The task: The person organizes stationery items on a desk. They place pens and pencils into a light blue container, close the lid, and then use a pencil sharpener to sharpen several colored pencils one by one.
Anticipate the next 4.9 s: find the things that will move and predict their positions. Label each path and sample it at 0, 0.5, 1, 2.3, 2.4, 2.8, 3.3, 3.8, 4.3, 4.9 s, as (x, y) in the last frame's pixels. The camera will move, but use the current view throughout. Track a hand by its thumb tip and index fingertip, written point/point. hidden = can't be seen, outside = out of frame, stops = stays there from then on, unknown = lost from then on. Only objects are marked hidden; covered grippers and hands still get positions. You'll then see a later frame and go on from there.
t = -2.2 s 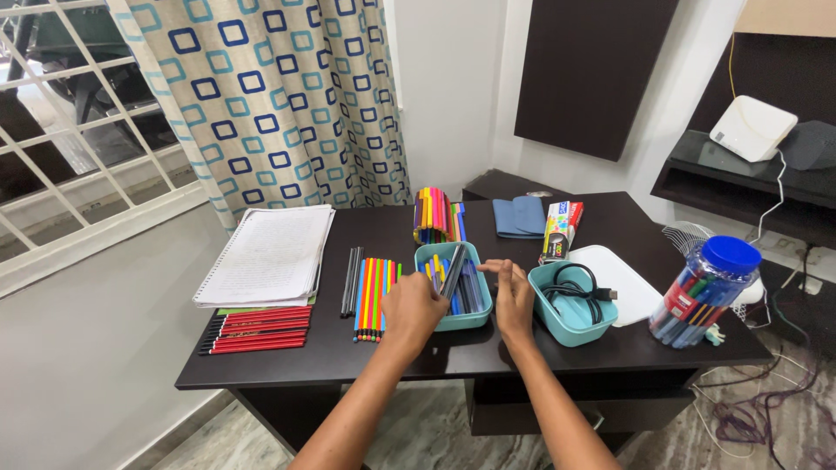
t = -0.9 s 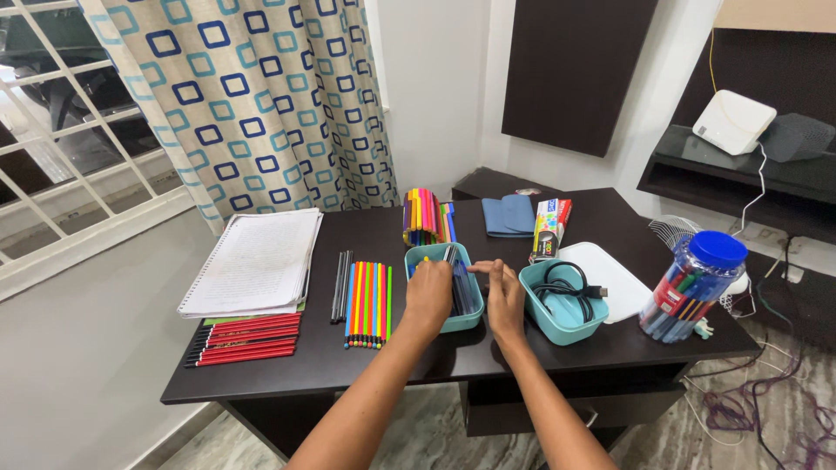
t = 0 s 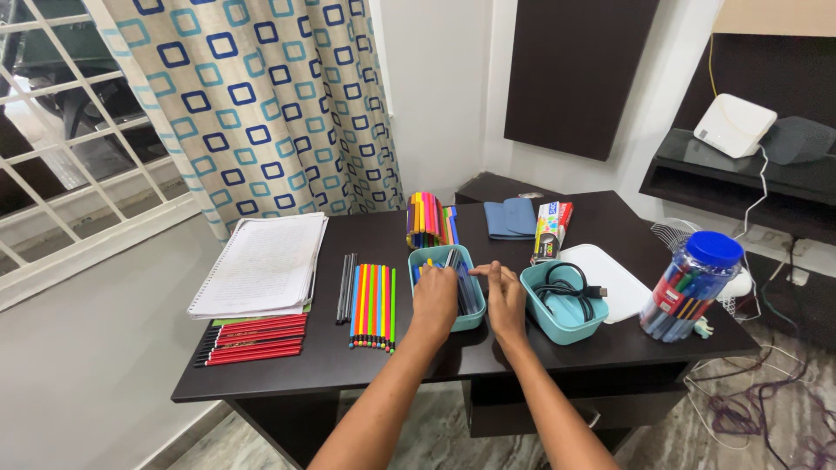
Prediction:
grey striped pencil: (451, 264) (444, 283) (444, 283) hidden hidden hidden hidden hidden hidden hidden
grey striped pencil: (342, 289) (342, 289) (343, 286) (429, 264) (433, 267) (435, 273) (443, 275) hidden hidden hidden
left hand: (441, 284)/(444, 283) (435, 272)/(431, 271) (337, 295)/(330, 290) (428, 285)/(422, 280) (426, 288)/(423, 283) (426, 295)/(421, 290) (427, 292)/(424, 286) (454, 271)/(451, 250) stops

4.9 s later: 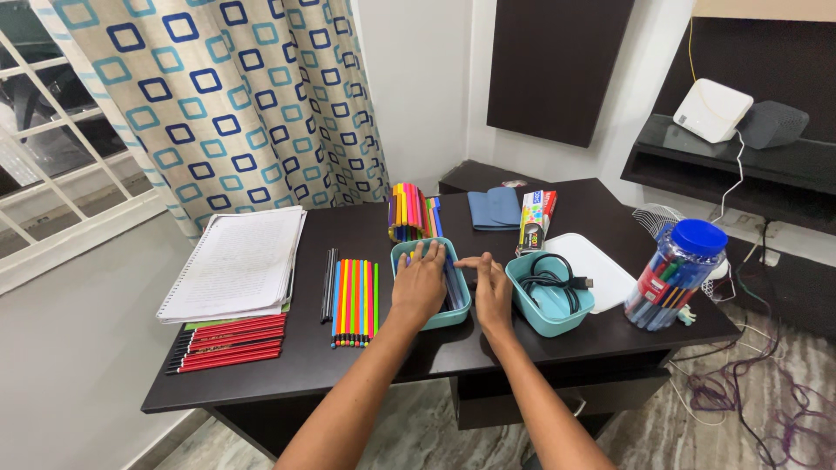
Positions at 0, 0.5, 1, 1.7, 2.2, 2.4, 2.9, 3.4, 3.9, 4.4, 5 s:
grey striped pencil: (327, 285) (327, 285) (327, 278) (317, 278) (327, 259) (396, 240) (430, 268) (434, 265) (434, 258) (434, 257) (427, 277)
left hand: (439, 270)/(440, 244) (381, 256)/(386, 241) (321, 292)/(318, 289) (300, 292)/(303, 290) (318, 282)/(315, 283) (392, 270)/(385, 261) (423, 284)/(422, 277) (428, 283)/(427, 280) (431, 270)/(436, 246) (429, 278)/(433, 254) (396, 268)/(404, 244)

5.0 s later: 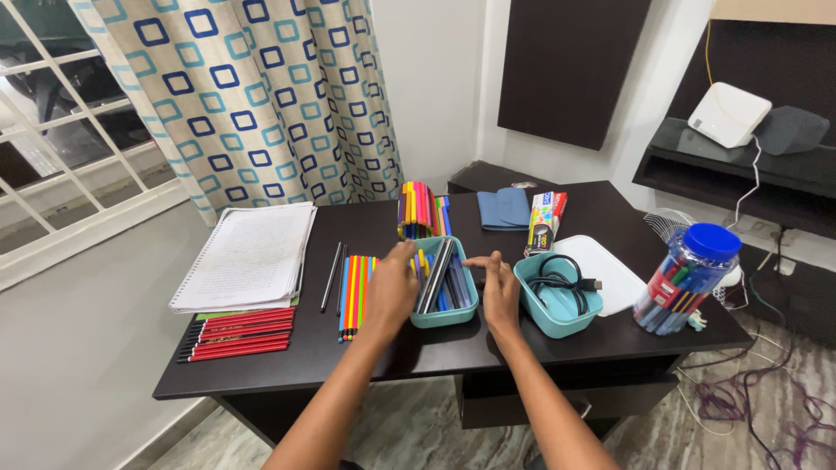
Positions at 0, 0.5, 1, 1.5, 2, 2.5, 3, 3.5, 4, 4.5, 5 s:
grey striped pencil: (332, 277) (332, 274) (330, 277) (334, 259) (459, 262) (467, 265) (462, 271) (436, 274) (434, 275) (435, 273) hidden
left hand: (405, 266)/(413, 242) (326, 303)/(325, 286) (325, 302)/(320, 299) (314, 296)/(314, 292) (419, 297)/(418, 286) (443, 307)/(444, 301) (434, 315)/(430, 306) (435, 318)/(429, 310) (434, 320)/(428, 311) (435, 314)/(429, 306) (450, 276)/(448, 256)
right hand: (497, 254)/(466, 266) (497, 255)/(465, 268) (496, 256)/(465, 267) (488, 254)/(465, 266) (462, 266)/(467, 257) (463, 268)/(480, 242) (457, 271)/(481, 236) (450, 276)/(444, 263) (450, 273)/(447, 257) (450, 272)/(444, 261) (452, 272)/(451, 264)

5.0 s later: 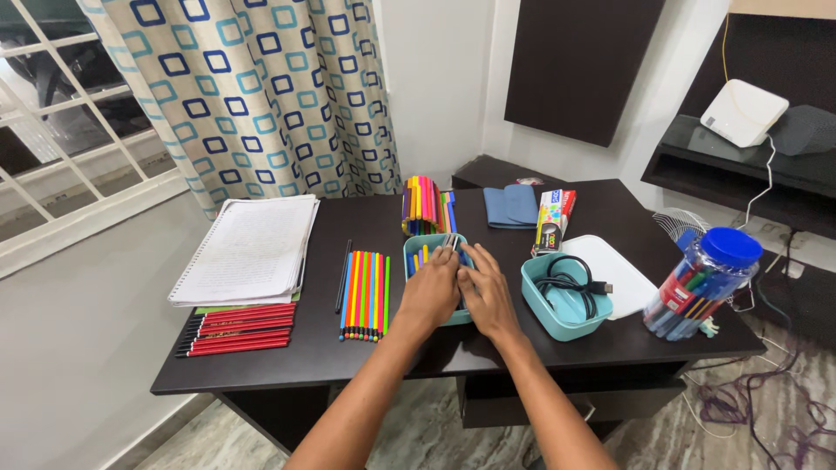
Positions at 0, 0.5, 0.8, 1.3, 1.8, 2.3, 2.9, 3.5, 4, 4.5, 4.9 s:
white container lid: (610, 274) (610, 274) (610, 274) (610, 274) (610, 274) (603, 273) (602, 256) (583, 196) (480, 237) (452, 272) (443, 277)
left hand: (455, 274)/(454, 254) (452, 279)/(451, 254) (453, 282)/(452, 257) (455, 278)/(450, 254) (453, 282)/(448, 256) (455, 282)/(451, 257) (455, 282)/(451, 256) (457, 282)/(454, 254) (409, 287)/(411, 268) (408, 309)/(402, 292) (418, 313)/(401, 289)
right hand: (459, 271)/(457, 262) (469, 267)/(461, 263) (478, 264)/(466, 259) (460, 270)/(466, 257) (534, 205)/(541, 186) (581, 265)/(614, 239) (575, 259)/(610, 222) (583, 175)/(580, 155) (505, 223)/(518, 199) (474, 258)/(484, 245) (463, 258)/(472, 245)

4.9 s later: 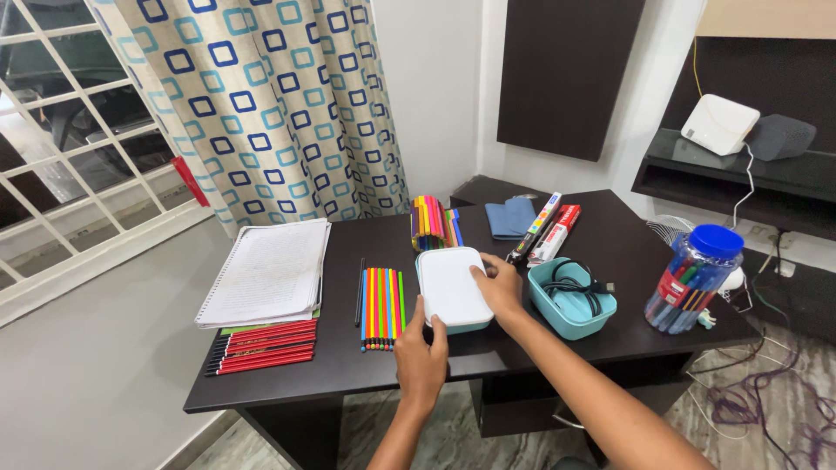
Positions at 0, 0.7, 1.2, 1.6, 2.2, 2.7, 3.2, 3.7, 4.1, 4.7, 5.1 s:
light blue container of pens: (455, 298) (455, 298) (455, 298) (455, 298) (455, 298) (455, 298) (455, 298) (455, 298) (461, 293) (450, 284) (370, 243)
white container lid: (456, 286) (452, 285) (452, 283) (452, 284) (454, 290) (453, 290) (455, 288) (458, 286) (460, 285) (447, 276) (368, 234)
left hand: (435, 319)/(418, 298) (434, 317)/(418, 301) (417, 262)/(418, 260) (421, 250)/(416, 256) (452, 253)/(455, 245) (467, 246)/(464, 245) (470, 240)/(465, 240) (470, 244)/(465, 242) (464, 262)/(463, 239) (442, 304)/(419, 294) (356, 260)/(336, 259)
right hand: (472, 269)/(480, 257) (472, 264)/(475, 250) (473, 262)/(475, 249) (472, 262)/(475, 247) (471, 266)/(478, 251) (471, 264)/(478, 252) (461, 286)/(486, 262) (442, 336)/(445, 287) (442, 336)/(450, 293) (448, 332)/(452, 281) (447, 312)/(462, 277)

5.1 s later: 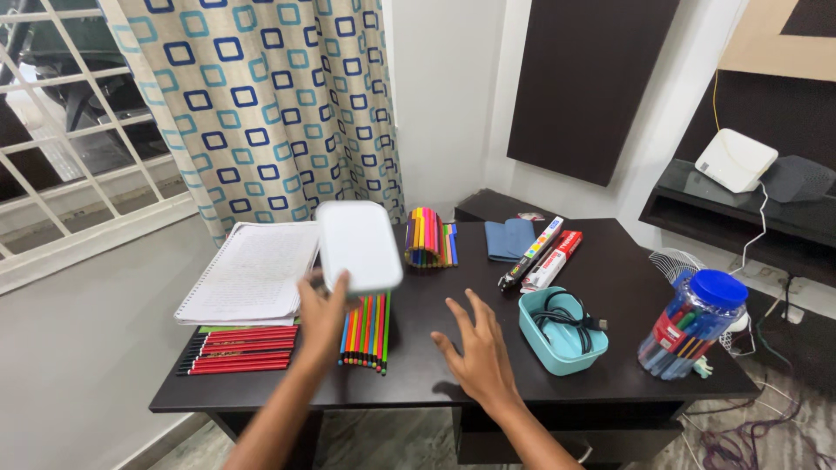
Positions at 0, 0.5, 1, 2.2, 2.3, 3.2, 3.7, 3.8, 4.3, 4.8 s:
light blue container of pens: (361, 255) (331, 241) (330, 247) stops
white container lid: (359, 245) (332, 232) stops
DOMS neon pencil box: (532, 252) (532, 252) (532, 252) (504, 242) (484, 236) (396, 294) (356, 332) (355, 332) (305, 329) (309, 329)
neon green pencil: (387, 333) (387, 333) (387, 333) (387, 333) (387, 333) (387, 333) (387, 333) (387, 333) (387, 333) (406, 315)
left hand: (344, 272)/(325, 268) (315, 240)/(299, 239) (313, 250)/(285, 244) (337, 326)/(334, 317) (341, 328)/(336, 319) (367, 342)/(346, 315) (381, 348)/(378, 312) (378, 346)/(381, 316) (337, 333)/(338, 301) (340, 336)/(347, 306)
right hand: (432, 335)/(451, 299) (434, 331)/(452, 316) (440, 325)/(456, 314) (481, 275)/(500, 257) (475, 273)/(490, 258) (446, 309)/(445, 289) (422, 329)/(410, 308) (426, 325)/(413, 306) (392, 351)/(387, 346) (402, 344)/(395, 337)

